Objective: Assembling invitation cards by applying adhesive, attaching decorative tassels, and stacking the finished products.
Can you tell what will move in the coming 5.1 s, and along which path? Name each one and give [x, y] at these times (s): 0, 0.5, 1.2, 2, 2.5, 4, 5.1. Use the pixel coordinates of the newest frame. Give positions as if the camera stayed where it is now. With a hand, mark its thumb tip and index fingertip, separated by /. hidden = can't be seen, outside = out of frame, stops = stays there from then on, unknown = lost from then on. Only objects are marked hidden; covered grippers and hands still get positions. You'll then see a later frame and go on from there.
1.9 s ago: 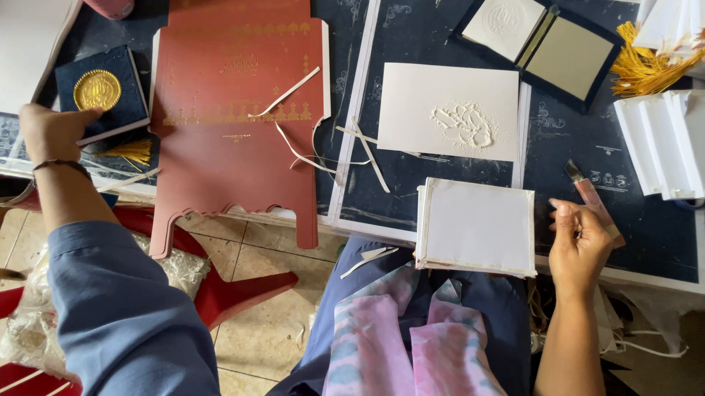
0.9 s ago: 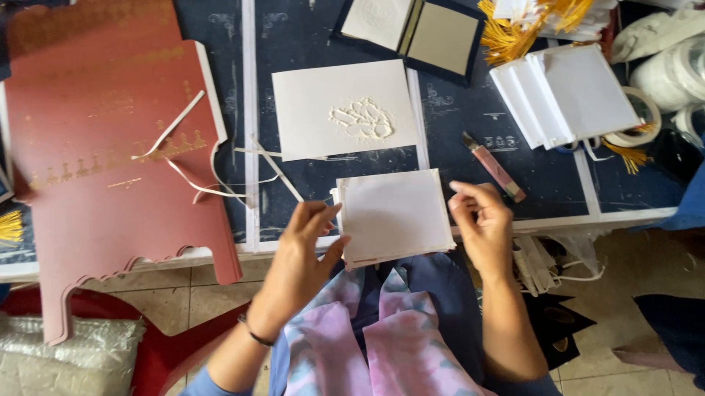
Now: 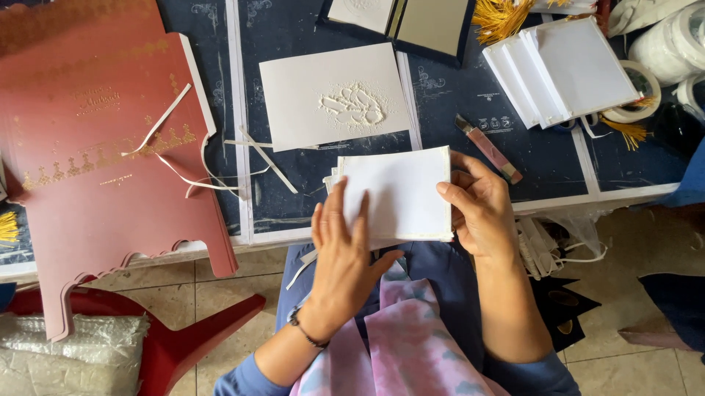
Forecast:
white booklet with gold tassel: [394, 196] [336, 153] [299, 145] [309, 155] [357, 205] [381, 193] [378, 193]
pink utility knife: [490, 151] [490, 151] [490, 151] [490, 151] [490, 151] [476, 170] [445, 190]
left hand: [397, 252]/[369, 195] [317, 190]/[323, 155] [298, 161]/[292, 148] [307, 167]/[293, 170] [348, 221]/[349, 199] [422, 294]/[444, 292] [427, 239]/[434, 198]
right hand: [436, 184]/[443, 154] [435, 137]/[450, 103] [362, 140]/[360, 99] [403, 80]/[381, 80] [384, 98]/[388, 100] [465, 172]/[463, 158] [439, 183]/[423, 158]

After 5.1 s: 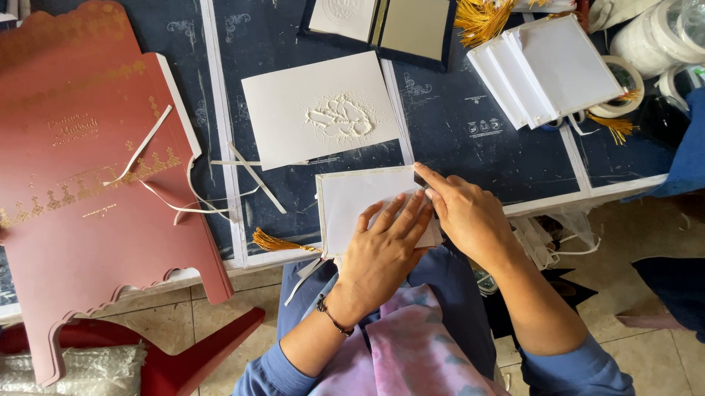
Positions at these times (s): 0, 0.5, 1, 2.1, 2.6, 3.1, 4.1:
pink utility knife: [439, 200] [438, 196] [432, 194] [441, 198] [457, 202] [446, 199] [436, 200]
left hand: [424, 252]/[429, 211] [422, 251]/[430, 210] [430, 252]/[428, 209] [386, 216]/[388, 192] [403, 169]/[408, 159] [405, 167]/[407, 164] [408, 164]/[413, 161]
right hand: [433, 193]/[415, 168] [432, 189]/[415, 168] [428, 192]/[412, 166] [437, 200]/[422, 174] [447, 199]/[442, 184] [436, 195]/[432, 167] [431, 195]/[425, 171]

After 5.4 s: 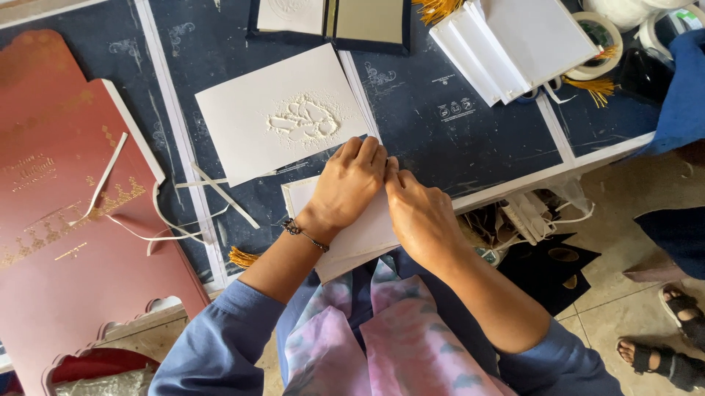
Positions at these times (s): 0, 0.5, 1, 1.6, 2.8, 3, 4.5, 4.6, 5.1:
pink utility knife: [403, 189] [401, 194] [373, 195] [371, 197] [323, 223] [322, 222] [319, 182] [316, 182] [312, 166]
white tape backing strip: hidden [352, 147] [295, 173] [251, 176] [289, 183] [254, 160] [303, 247] [304, 247] [317, 246]
left hand: [381, 159]/[377, 156] [350, 137]/[352, 139] [255, 140]/[262, 142] [190, 145]/[197, 147] [302, 192]/[301, 174] [289, 181]/[284, 182] [292, 215]/[291, 231] [294, 216]/[293, 230] [297, 219]/[297, 228]
right hand: [400, 199]/[390, 169] [399, 194]/[391, 168] [370, 203]/[365, 185] [367, 204]/[363, 189] [321, 225]/[308, 209] [320, 225]/[306, 209] [314, 188]/[328, 182] [311, 187]/[327, 183] [308, 175]/[322, 167]

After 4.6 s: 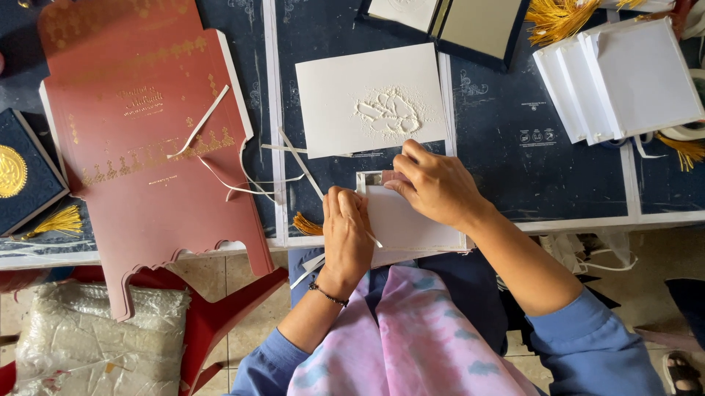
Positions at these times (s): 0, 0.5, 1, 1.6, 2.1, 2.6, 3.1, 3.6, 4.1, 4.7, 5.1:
pink utility knife: [397, 178] [395, 162] [520, 142] [524, 150] stops
white tape backing strip: [367, 232] [377, 234] [292, 177] [325, 196] [315, 186] [292, 151] stops
left hand: [363, 201]/[360, 214] [364, 204]/[362, 212] [289, 185]/[276, 167] [331, 237]/[309, 179] [329, 220]/[333, 202] [360, 198]/[352, 175] [363, 201]/[356, 170] [372, 205]/[375, 164] [369, 194]/[365, 165] [374, 202]/[364, 171] [375, 204]/[365, 174]
right hand: [388, 180]/[404, 180] [388, 168]/[402, 165] [506, 142]/[517, 129] [408, 151]/[420, 122] [441, 134]/[422, 119] [396, 195]/[373, 172] [406, 206]/[388, 177] [399, 201]/[394, 175] [417, 148]/[409, 121] [476, 164]/[462, 142] [474, 213]/[461, 175]

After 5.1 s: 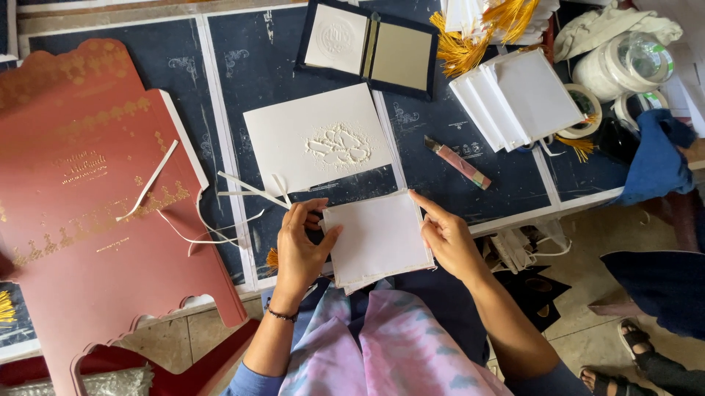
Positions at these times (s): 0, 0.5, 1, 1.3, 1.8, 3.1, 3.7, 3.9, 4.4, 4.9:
right hand: [428, 224]/[411, 192] [400, 233]/[390, 200] [393, 241]/[373, 204] [399, 239]/[402, 202] [367, 242]/[380, 201] [379, 209]/[353, 188] [394, 224]/[376, 204] [368, 232]/[348, 210] [414, 224]/[402, 198] [378, 229]/[365, 206]

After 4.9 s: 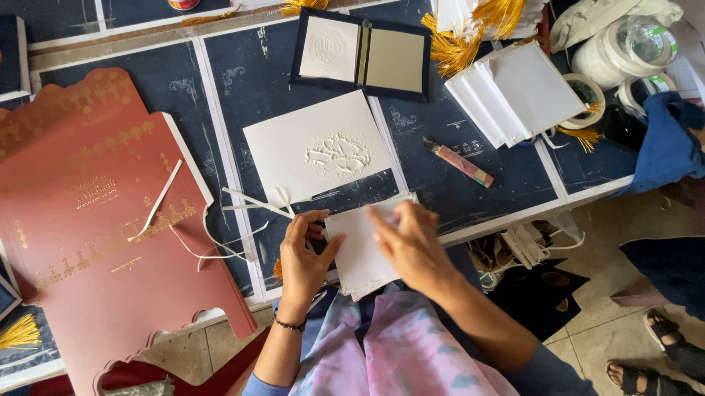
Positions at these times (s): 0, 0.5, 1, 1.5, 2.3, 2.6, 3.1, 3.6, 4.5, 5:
right hand: [381, 234]/[366, 212] [352, 244]/[337, 222] [376, 238]/[367, 211] [379, 236]/[373, 208] [356, 245]/[352, 216] [381, 236]/[381, 201] [342, 248]/[340, 219] [399, 230]/[405, 199] [393, 234]/[403, 202] [327, 254]/[333, 220]

